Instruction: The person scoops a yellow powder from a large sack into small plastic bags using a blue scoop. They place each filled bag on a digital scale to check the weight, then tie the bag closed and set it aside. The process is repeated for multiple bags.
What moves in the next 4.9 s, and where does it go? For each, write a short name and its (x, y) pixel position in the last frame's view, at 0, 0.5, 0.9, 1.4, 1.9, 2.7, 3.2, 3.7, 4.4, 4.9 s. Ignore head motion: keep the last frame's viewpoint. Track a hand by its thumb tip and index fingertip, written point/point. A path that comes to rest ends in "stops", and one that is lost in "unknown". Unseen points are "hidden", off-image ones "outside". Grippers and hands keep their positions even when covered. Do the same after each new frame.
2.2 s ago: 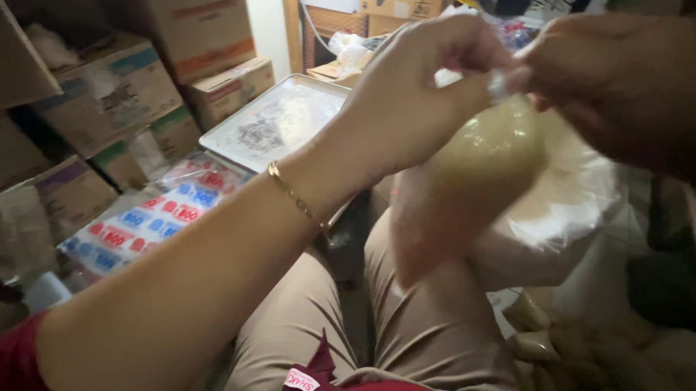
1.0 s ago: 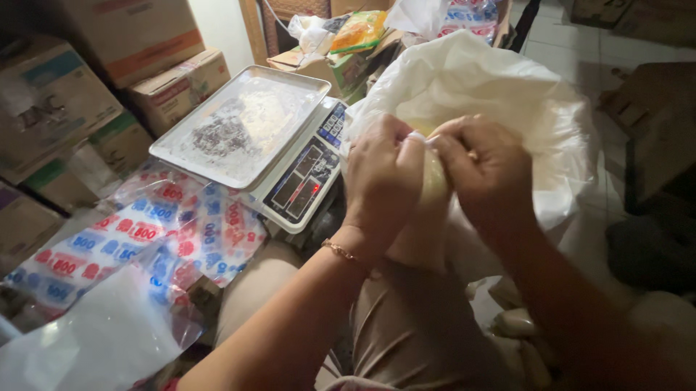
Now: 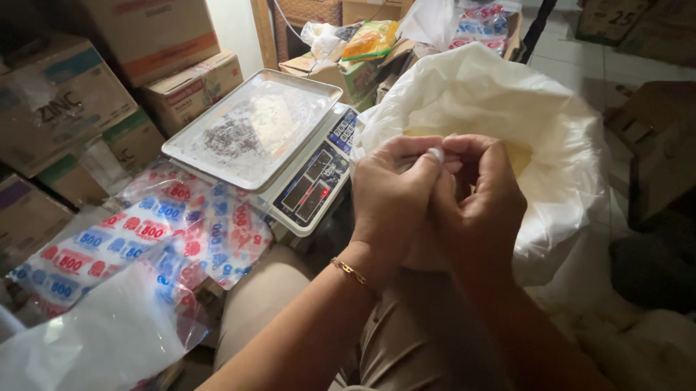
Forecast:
small clear plastic bag of yellow powder: (428, 223) (428, 228) (436, 222) (428, 222) (436, 225) (434, 227) stops
left hand: (433, 153)/(439, 145) (449, 159)/(440, 154) (450, 159)/(437, 137) (434, 154)/(426, 138) (437, 158)/(446, 156) (445, 183)/(443, 173) (455, 189)/(456, 185) (461, 188)/(447, 165) (461, 186)/(451, 163) (458, 190)/(449, 176)
right hand: (441, 161)/(453, 147) (451, 165)/(466, 148) (458, 159)/(453, 153) (450, 162)/(452, 148) (457, 166)/(461, 162) (460, 166)/(448, 181) (483, 153)/(487, 172) (486, 138)/(500, 154) (495, 142)/(507, 158) (468, 168)/(465, 184)

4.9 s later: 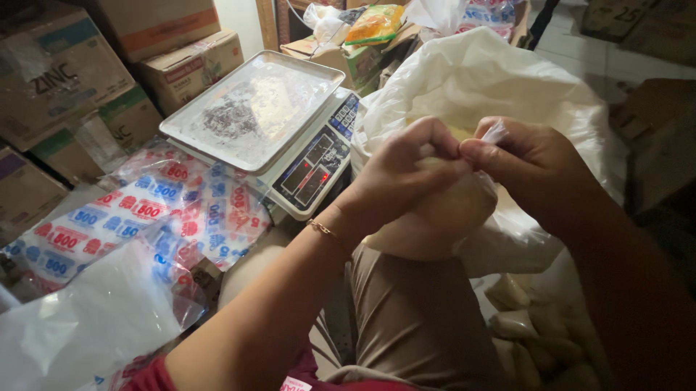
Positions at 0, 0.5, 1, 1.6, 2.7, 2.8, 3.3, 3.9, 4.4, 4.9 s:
small clear plastic bag of yellow powder: (439, 213) (439, 212) (445, 210) (453, 208) (429, 215) (427, 220) (426, 232) (496, 258) (564, 271) (613, 307)
left hand: (461, 171)/(453, 158) (467, 169)/(455, 152) (474, 165)/(456, 154) (470, 168)/(458, 168) (438, 252)/(388, 162) (430, 247)/(385, 168) (408, 229)/(382, 168) (462, 228)/(460, 189) (536, 224)/(539, 223) (580, 252)/(581, 264)
right hand: (472, 150)/(468, 166) (478, 144)/(475, 161) (488, 140)/(488, 161) (489, 133)/(487, 157) (443, 227)/(454, 189) (445, 223)/(451, 188) (491, 221)/(457, 214) (531, 260)/(531, 225) (623, 278)/(602, 248) (644, 324)/(649, 290)

